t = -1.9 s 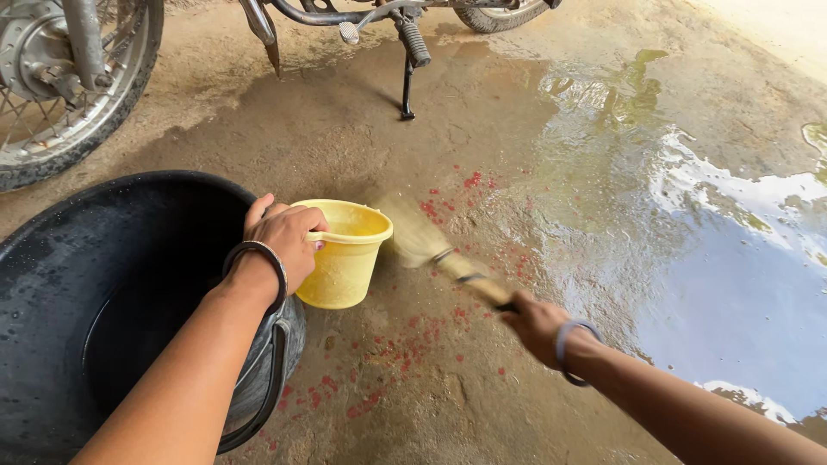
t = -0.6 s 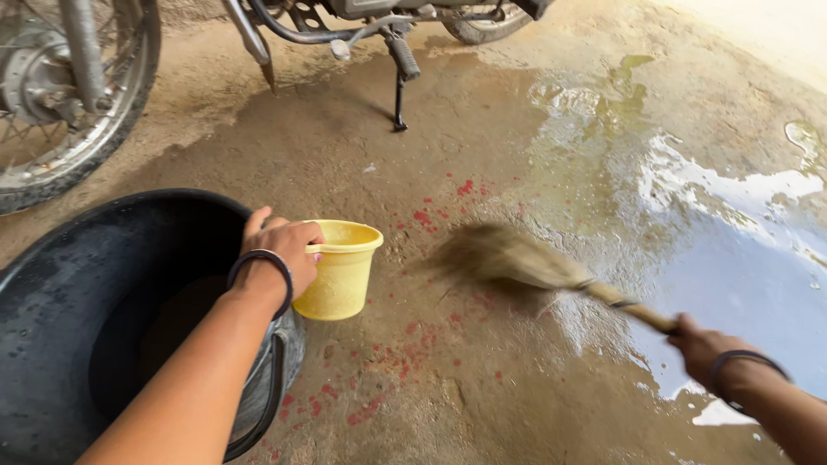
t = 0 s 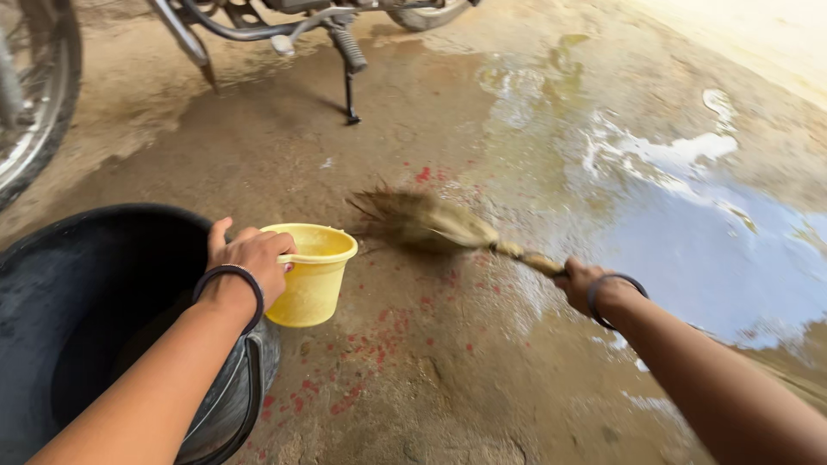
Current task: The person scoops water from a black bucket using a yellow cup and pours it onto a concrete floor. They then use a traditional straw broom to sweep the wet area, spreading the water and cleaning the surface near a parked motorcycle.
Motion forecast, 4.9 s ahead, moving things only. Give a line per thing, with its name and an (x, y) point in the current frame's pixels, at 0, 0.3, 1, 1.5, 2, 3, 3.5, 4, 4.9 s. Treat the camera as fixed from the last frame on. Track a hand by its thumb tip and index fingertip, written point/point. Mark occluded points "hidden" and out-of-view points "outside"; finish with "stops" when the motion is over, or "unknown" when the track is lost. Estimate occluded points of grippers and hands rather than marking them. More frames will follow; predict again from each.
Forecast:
yellow plastic cup: (309, 274) (313, 274) (311, 275) (312, 275) (311, 273) (313, 273) (316, 273) (318, 275) (297, 245)
straw hand broom: (498, 245) (534, 228) (542, 267) (562, 260) (483, 293) (510, 232) (409, 202) (516, 191) (498, 186)
left hand: (282, 260)/(290, 258) (284, 263)/(293, 263) (291, 263)/(295, 260) (295, 260)/(300, 255) (294, 260)/(301, 256) (295, 260)/(303, 259) (297, 261)/(301, 260) (297, 256)/(303, 253) (281, 231)/(283, 225)
right hand: (554, 280)/(569, 278) (538, 270)/(531, 287) (514, 282)/(507, 290) (543, 276)/(538, 285) (552, 329)/(558, 328) (575, 253)/(587, 248) (464, 253)/(473, 245) (540, 228)/(554, 229) (537, 222)/(550, 230)

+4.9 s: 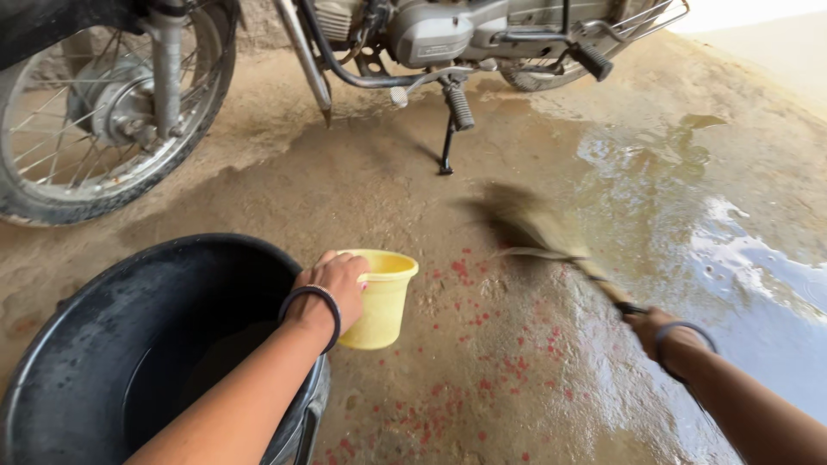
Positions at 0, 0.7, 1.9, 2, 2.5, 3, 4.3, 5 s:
straw hand broom: (583, 264) (442, 287) (613, 248) (643, 255) (510, 303) (675, 270) (473, 258) (449, 269)
right hand: (621, 315)/(635, 327) (523, 332)/(524, 323) (625, 290)/(630, 307) (637, 290)/(642, 308) (587, 368)/(588, 364) (674, 323)/(669, 335) (532, 309)/(536, 306) (523, 325)/(523, 323)

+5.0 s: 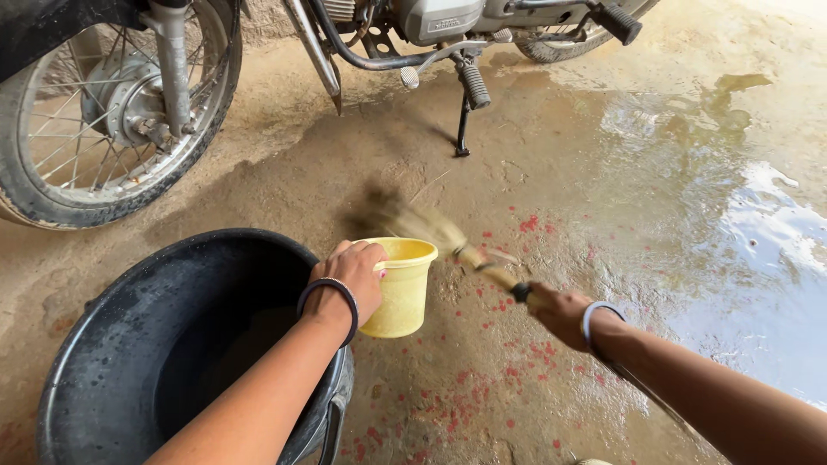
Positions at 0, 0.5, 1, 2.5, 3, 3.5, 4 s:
straw hand broom: (464, 252) (654, 226) (491, 271) (667, 239) (465, 212) (549, 196) (601, 228)
right hand: (542, 305)/(542, 303) (649, 263)/(655, 284) (568, 325)/(567, 307) (670, 289)/(672, 297) (527, 275)/(520, 264) (591, 246)/(593, 244) (627, 288)/(637, 283)

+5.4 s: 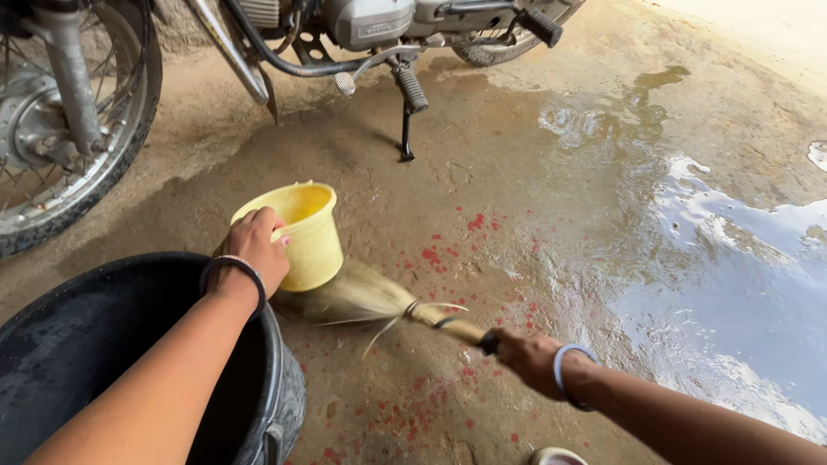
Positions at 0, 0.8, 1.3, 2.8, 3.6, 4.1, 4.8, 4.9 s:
straw hand broom: (416, 310) (438, 236) (544, 225) (444, 293) (531, 229) (486, 251) (531, 229) (478, 244)
right hand: (502, 349)/(499, 343) (500, 299)/(500, 295) (566, 274)/(573, 282) (539, 344)/(526, 319) (559, 297)/(569, 304) (555, 311)/(559, 298) (558, 298)/(568, 299) (533, 315)/(539, 308)

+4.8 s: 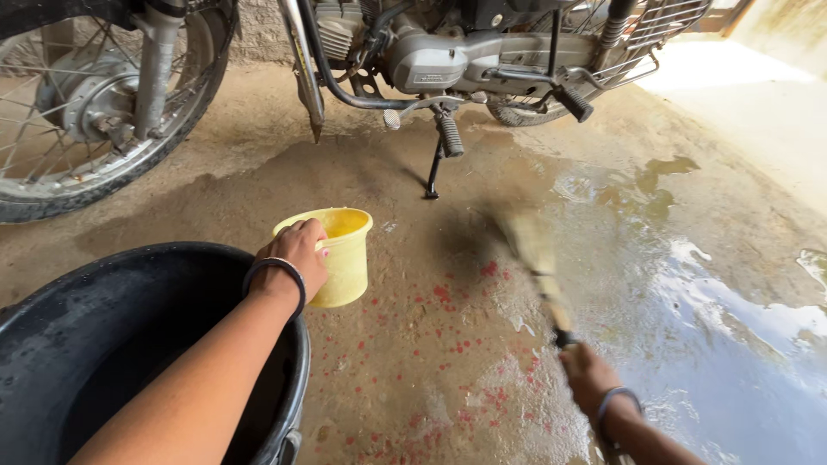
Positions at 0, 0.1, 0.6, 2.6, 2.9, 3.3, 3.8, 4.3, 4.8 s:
straw hand broom: (545, 282) (493, 288) (594, 296) (620, 281) (501, 288) (617, 295) (454, 272) (563, 245) (517, 266)
right hand: (564, 354)/(573, 357) (539, 366)/(544, 361) (614, 350)/(616, 362) (605, 331)/(606, 334) (551, 353)/(549, 350) (610, 342)/(613, 358) (510, 338)/(517, 337) (573, 283)/(579, 295) (558, 326)/(558, 327)

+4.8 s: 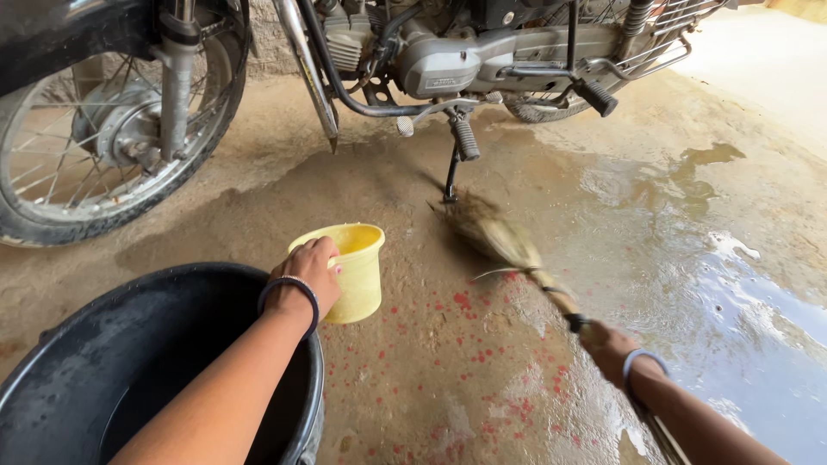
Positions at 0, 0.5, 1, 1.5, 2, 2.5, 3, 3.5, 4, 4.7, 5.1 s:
straw hand broom: (538, 274) (576, 261) (626, 301) (524, 311) (653, 303) (477, 288) (598, 263) (535, 279) (604, 274) (645, 291) (510, 273)
right hand: (583, 337)/(583, 338) (597, 324)/(608, 327) (664, 361)/(672, 375) (582, 391)/(585, 394) (654, 354)/(664, 368) (536, 357)/(536, 337) (596, 308)/(604, 321) (571, 339)/(575, 352) (606, 332)/(613, 343) (643, 335)/(649, 355) (552, 353)/(556, 332)

